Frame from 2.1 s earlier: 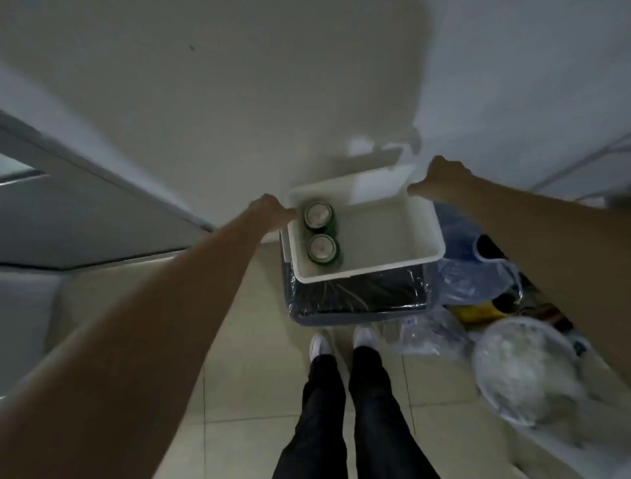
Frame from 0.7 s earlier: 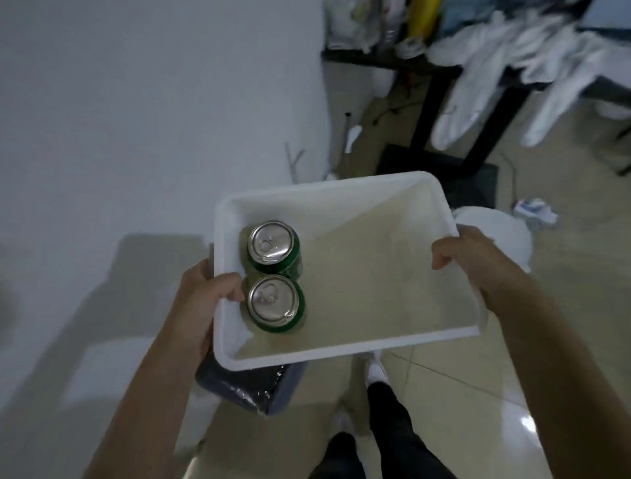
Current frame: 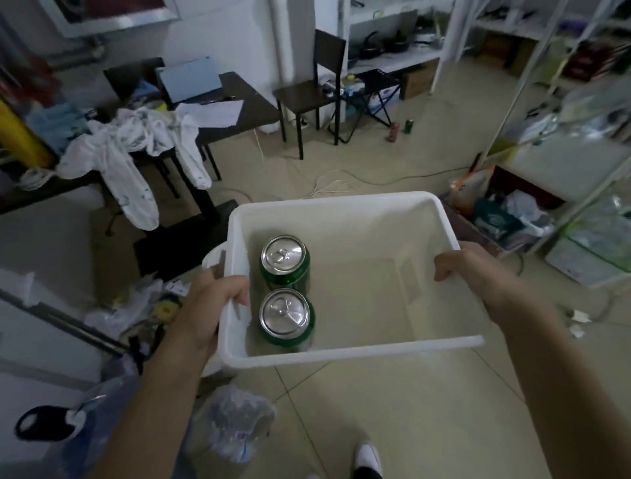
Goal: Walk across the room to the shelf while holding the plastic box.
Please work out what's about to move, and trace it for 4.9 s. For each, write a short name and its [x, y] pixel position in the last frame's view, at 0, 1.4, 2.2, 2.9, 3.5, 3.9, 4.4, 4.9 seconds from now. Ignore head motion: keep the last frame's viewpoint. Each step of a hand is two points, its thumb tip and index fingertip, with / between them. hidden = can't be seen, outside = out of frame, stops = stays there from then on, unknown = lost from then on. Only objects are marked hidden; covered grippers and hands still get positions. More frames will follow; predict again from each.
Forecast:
white plastic box: [350, 278] [431, 63] [441, 7] outside outside outside outside [397, 12]
left hand: [245, 301]/[252, 286] [393, 58]/[392, 55] [414, 0]/[416, 0] outside outside outside outside [409, 15]/[406, 14]
right hand: [431, 275]/[418, 267] [466, 75]/[466, 68] [462, 8]/[460, 16] outside outside outside outside [392, 10]/[387, 18]

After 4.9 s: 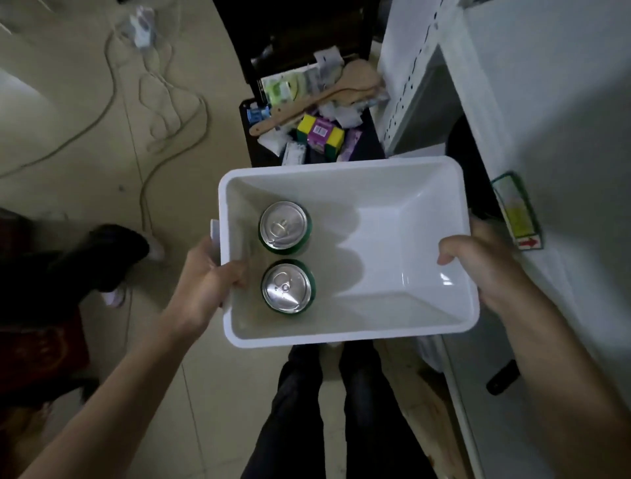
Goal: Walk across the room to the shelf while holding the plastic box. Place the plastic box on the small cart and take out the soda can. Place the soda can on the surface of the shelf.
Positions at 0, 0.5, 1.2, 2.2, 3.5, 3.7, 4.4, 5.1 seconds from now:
white plastic box: [347, 252] [343, 225] [341, 214] stops
green soda can: [285, 226] [285, 226] [285, 226] [312, 211] outside outside outside outside
green soda can: [288, 286] [288, 286] [288, 286] [322, 237] outside outside outside outside
left hand: [242, 281]/[249, 265] [293, 254]/[296, 243] [273, 208]/[257, 203] [304, 225]/[321, 202] outside outside outside [129, 292]/[111, 248]
right hand: [438, 258]/[420, 231] [388, 224]/[383, 211] [378, 180]/[396, 168] [312, 243]/[328, 219] outside outside outside [169, 292]/[184, 257]

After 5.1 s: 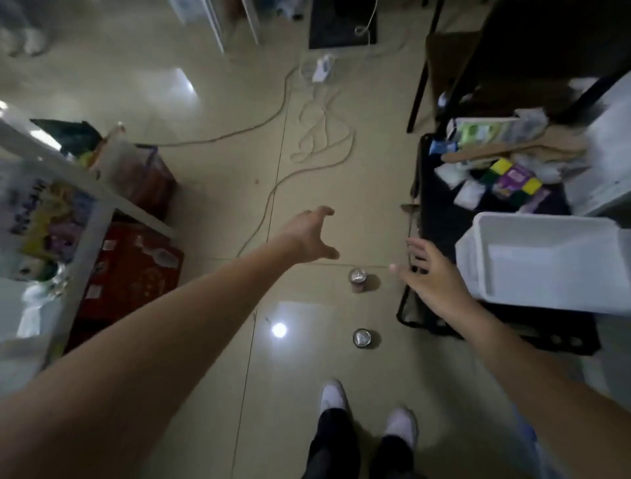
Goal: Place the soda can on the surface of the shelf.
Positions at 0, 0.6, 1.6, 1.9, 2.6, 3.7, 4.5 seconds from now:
tall red soda can: [358, 279] [357, 280] [345, 273] [388, 226] hidden hidden hidden
green soda can: [363, 339] [363, 339] [362, 321] [420, 308] hidden hidden hidden
left hand: [339, 255]/[329, 210] [356, 291]/[353, 263] [353, 283]/[346, 254] [402, 251]/[397, 190] unknown
right hand: [386, 269]/[399, 241] [353, 348]/[357, 317] [351, 334]/[359, 304] [398, 330]/[413, 274] unknown

